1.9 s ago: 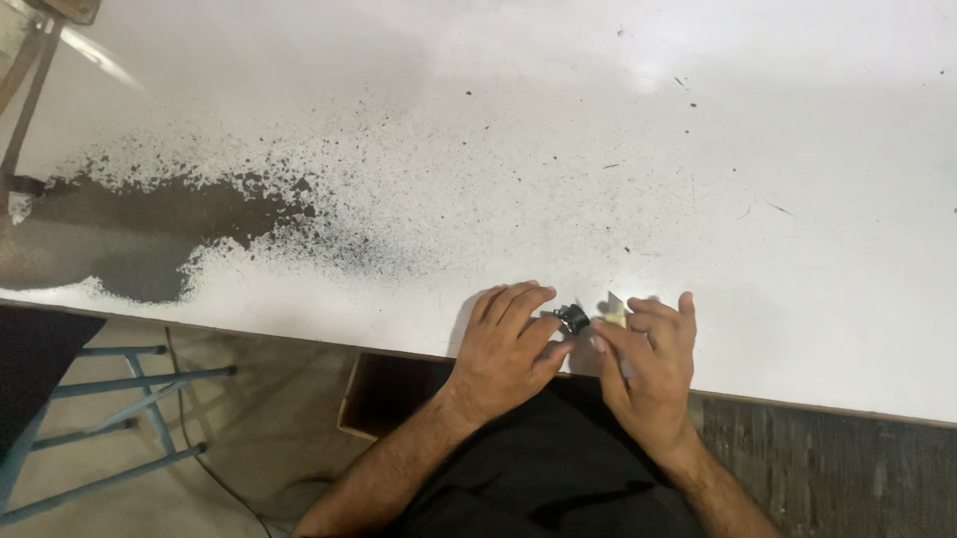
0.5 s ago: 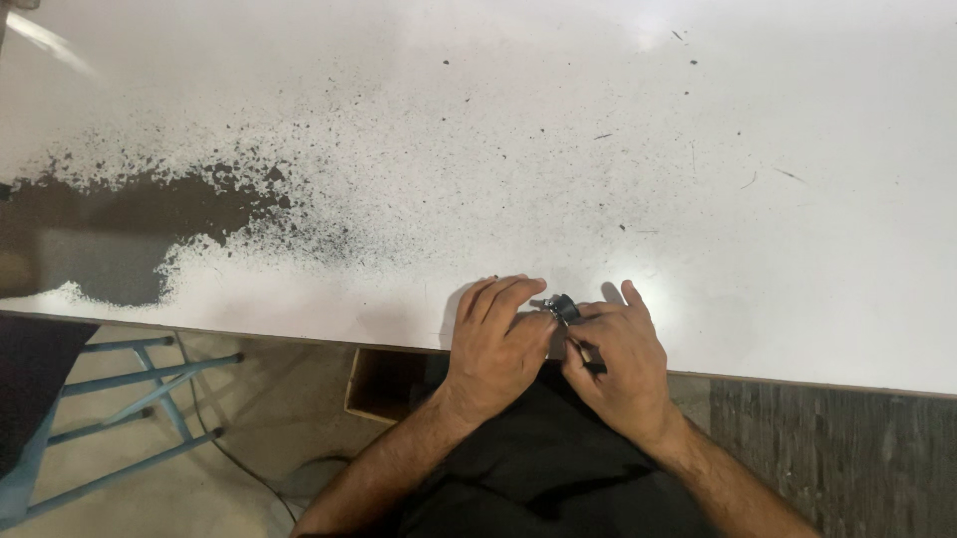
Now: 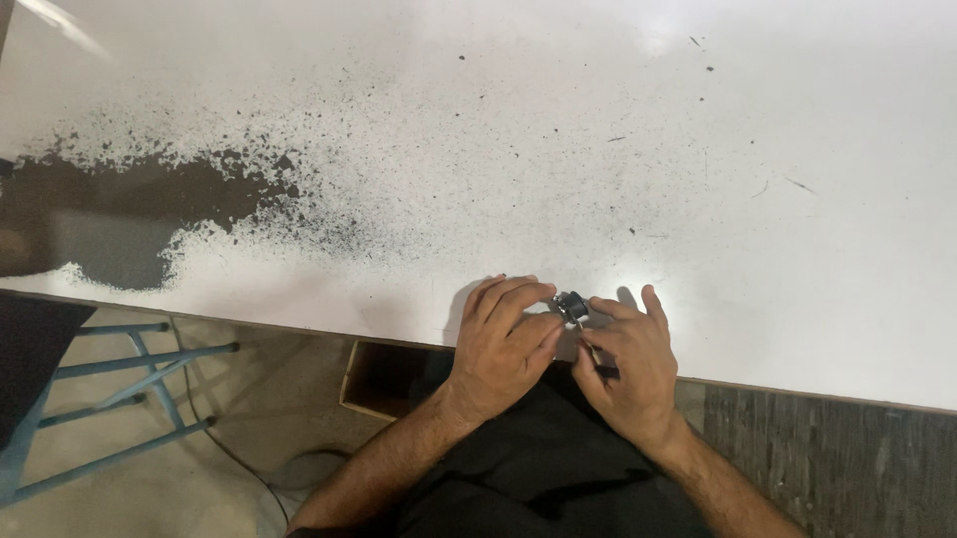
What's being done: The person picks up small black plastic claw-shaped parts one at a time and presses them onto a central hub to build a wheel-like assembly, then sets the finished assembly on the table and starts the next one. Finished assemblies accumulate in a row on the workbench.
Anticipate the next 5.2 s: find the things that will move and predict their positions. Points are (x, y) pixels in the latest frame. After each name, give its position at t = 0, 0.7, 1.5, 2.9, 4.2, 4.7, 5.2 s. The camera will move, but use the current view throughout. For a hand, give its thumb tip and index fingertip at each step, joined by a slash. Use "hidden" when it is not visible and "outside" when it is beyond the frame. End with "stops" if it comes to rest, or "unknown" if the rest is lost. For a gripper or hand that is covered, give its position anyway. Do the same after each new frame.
black plastic bobbin: (571, 308) (573, 309) (567, 311) (569, 315) (564, 322) (608, 286) (801, 157)
black plastic bobbin: hidden hidden (307, 167) (307, 167) (307, 167) (307, 167) (371, 195)
small cutter knife: (595, 353) (591, 351) (585, 354) (588, 295) (585, 357) (632, 323) (675, 284)
left hand: (557, 332)/(556, 322) (564, 328)/(561, 322) (548, 327)/(554, 312) (543, 324)/(542, 316) (551, 331)/(534, 332) (539, 306)/(535, 306) (386, 202)/(368, 179)
right hand: (581, 347)/(588, 336) (573, 342)/(584, 331) (574, 347)/(579, 341) (568, 337)/(581, 306) (570, 356)/(580, 344) (619, 319)/(626, 303) (674, 304)/(671, 294)

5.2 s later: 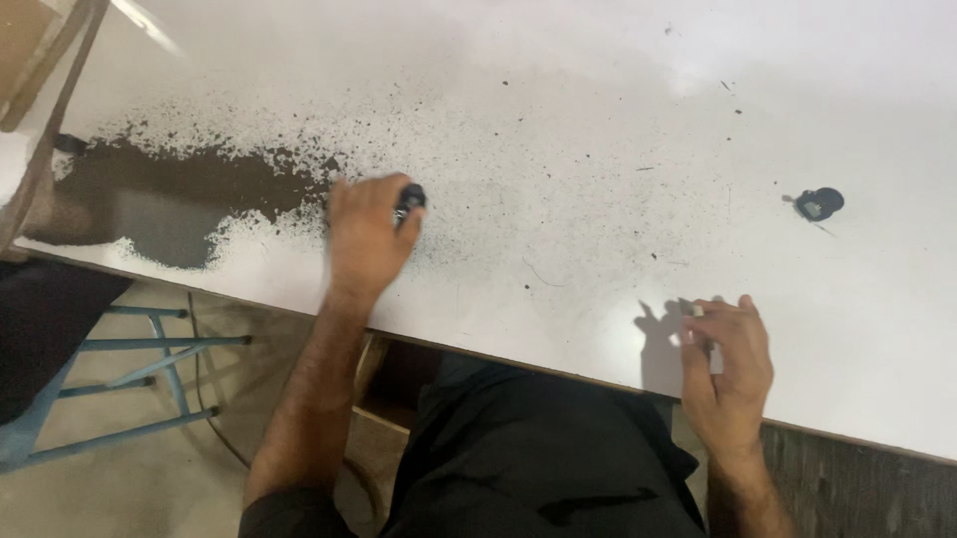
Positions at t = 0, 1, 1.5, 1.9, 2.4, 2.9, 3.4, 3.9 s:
black plastic bobbin: (410, 200) (579, 330) stops
small cutter knife: (692, 309) (600, 371) (596, 371) (594, 374) (588, 376) (587, 355) (608, 317) (605, 321)
left hand: (423, 208)/(409, 185) (563, 348)/(563, 337) (562, 346)/(562, 336) (570, 347)/(570, 341) (563, 344)/(559, 340) (556, 346)/(557, 334) stops
right hand: (690, 329)/(688, 318) (587, 371)/(601, 355) (584, 365)/(591, 354) (580, 365)/(587, 355) (576, 372)/(583, 371) (588, 370)/(580, 356) (582, 351)/(599, 326) (579, 358)/(593, 327)

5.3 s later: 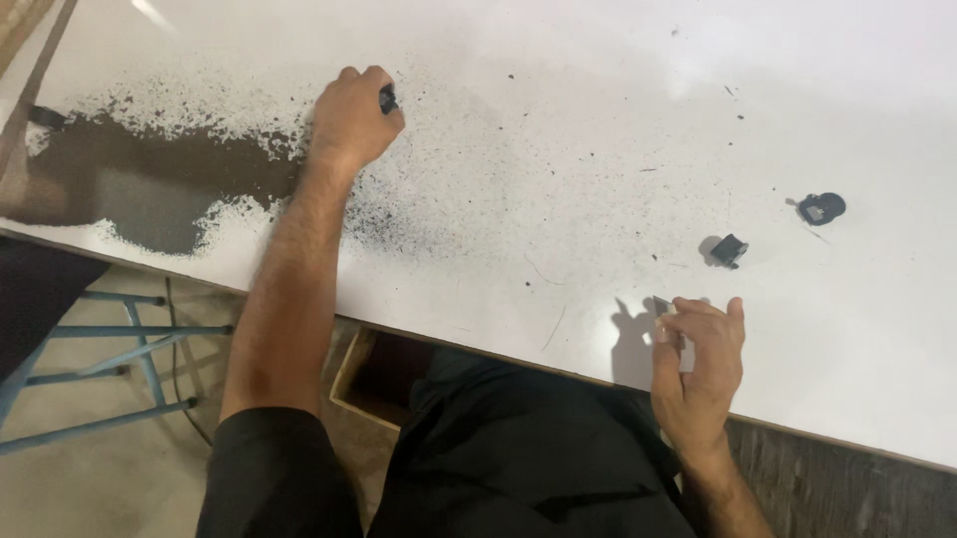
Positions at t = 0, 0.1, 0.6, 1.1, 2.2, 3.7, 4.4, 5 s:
black plastic bobbin: (386, 99) (420, 121) (612, 326) (621, 319) (608, 321) (614, 322) (606, 331) (669, 277)
small cutter knife: (665, 311) (657, 310) (619, 306) (632, 307) (606, 372) (621, 313) (607, 372) (673, 328)
left hand: (406, 117)/(383, 83) (434, 134)/(421, 122) (593, 354)/(570, 300) (577, 344)/(576, 332) (578, 343)/(576, 334) (586, 336)/(582, 331) (580, 340)/(570, 334) (530, 224)/(520, 195)
right hand: (666, 335)/(666, 323) (657, 337)/(645, 323) (586, 352)/(599, 312) (589, 353)/(609, 311) (593, 366)/(602, 356) (592, 353)/(609, 321) (592, 367)/(609, 354) (659, 332)/(678, 322)

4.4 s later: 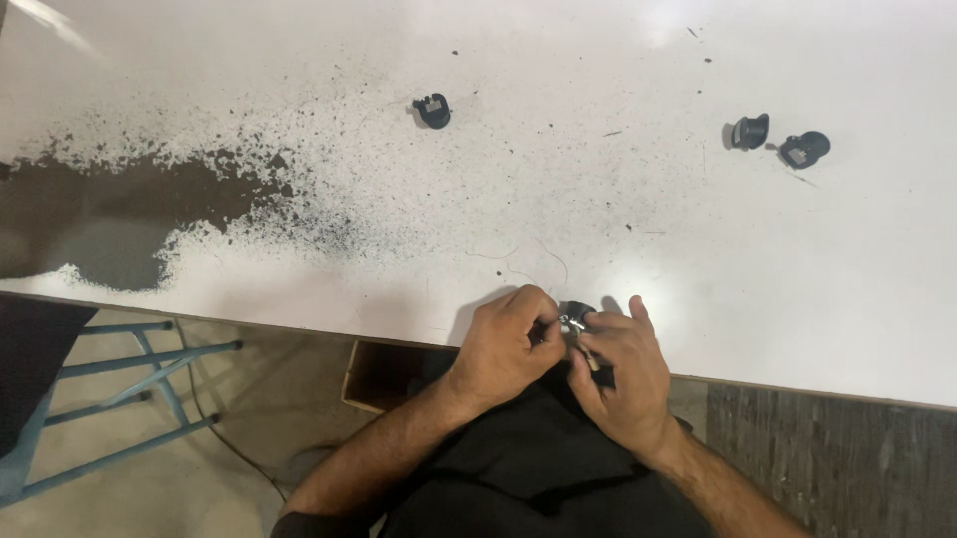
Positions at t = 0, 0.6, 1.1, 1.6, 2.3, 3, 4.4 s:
black plastic bobbin: (576, 318) (632, 257) stops
black plastic bobbin: (432, 111) (432, 111) (469, 183) (569, 313) (568, 310) (565, 313) (572, 316)
small cutter knife: (589, 356) (652, 303) (634, 292) (603, 294) (589, 354) (582, 353) (590, 293)
left hand: (558, 326)/(546, 322) (491, 212)/(475, 183) (464, 194)/(477, 169) (549, 335)/(551, 321) (557, 335)/(551, 333) (550, 326)/(552, 316) (559, 339)/(560, 319)
right hand: (575, 352)/(588, 338) (639, 308)/(655, 296) (626, 321)/(614, 303) (565, 338)/(584, 306) (573, 346)/(582, 335) (572, 348)/(576, 345) (569, 342)/(580, 304)

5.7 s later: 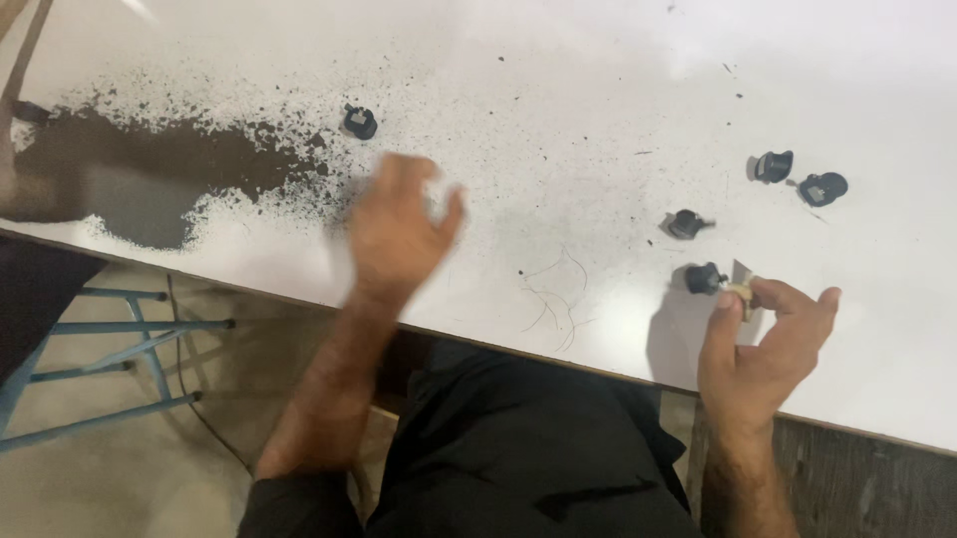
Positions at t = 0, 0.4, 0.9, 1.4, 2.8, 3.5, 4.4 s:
black plastic bobbin: (359, 123) (453, 164) (595, 311) (612, 317) (580, 307) stops
small cutter knife: (742, 290) (646, 298) (614, 286) (617, 283) (598, 352) (592, 357) (610, 292)
left hand: (458, 193)/(431, 177) (471, 177)/(454, 162) (594, 345)/(581, 287) (607, 333)/(607, 303) (573, 321)/(569, 312) (557, 321)/(563, 310) (557, 320)/(557, 311)
right hand: (722, 293)/(744, 288) (644, 329)/(633, 311) (580, 333)/(599, 295) (587, 332)/(604, 297) (581, 348)/(589, 331) (579, 345)/(581, 339) (576, 333)/(593, 303)

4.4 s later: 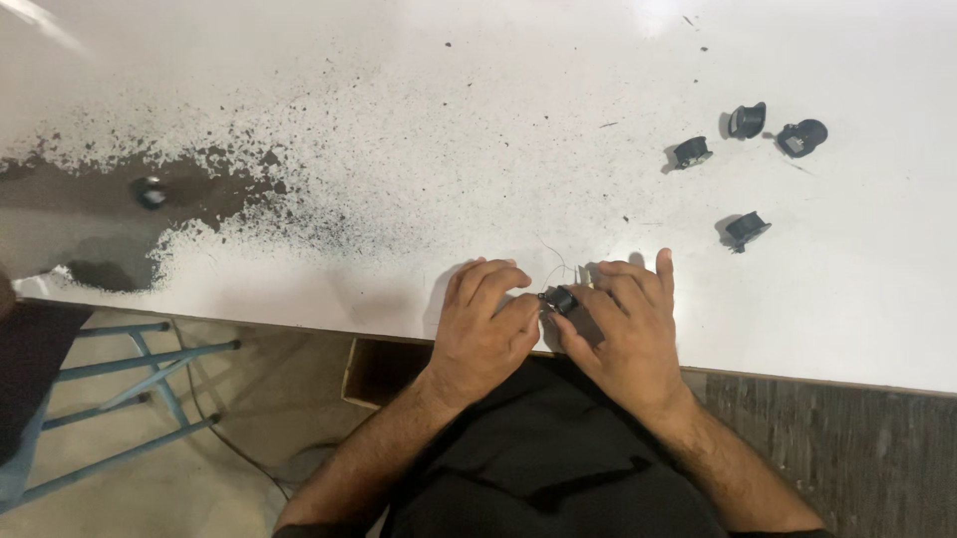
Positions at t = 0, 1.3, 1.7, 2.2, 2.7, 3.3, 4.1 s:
black plastic bobbin: (559, 299) (567, 309) (607, 289) (802, 147) stops
black plastic bobbin: (149, 191) (149, 191) (149, 191) (757, 61) (499, 244) (550, 309) (559, 302)
small cutter knife: (589, 276) (584, 350) (625, 338) (663, 278) (641, 251) (669, 273) (591, 276)
left hand: (537, 313)/(535, 305) (550, 320)/(538, 317) (572, 325)/(564, 321) (759, 72)/(754, 21) (509, 267)/(510, 240) (543, 327)/(556, 300) (539, 323)/(539, 313)
right hand: (560, 323)/(572, 291) (570, 346)/(576, 334) (610, 323)/(619, 310) (660, 295)/(669, 276) (641, 256)/(653, 242) (662, 300)/(658, 286) (563, 330)/(581, 297)

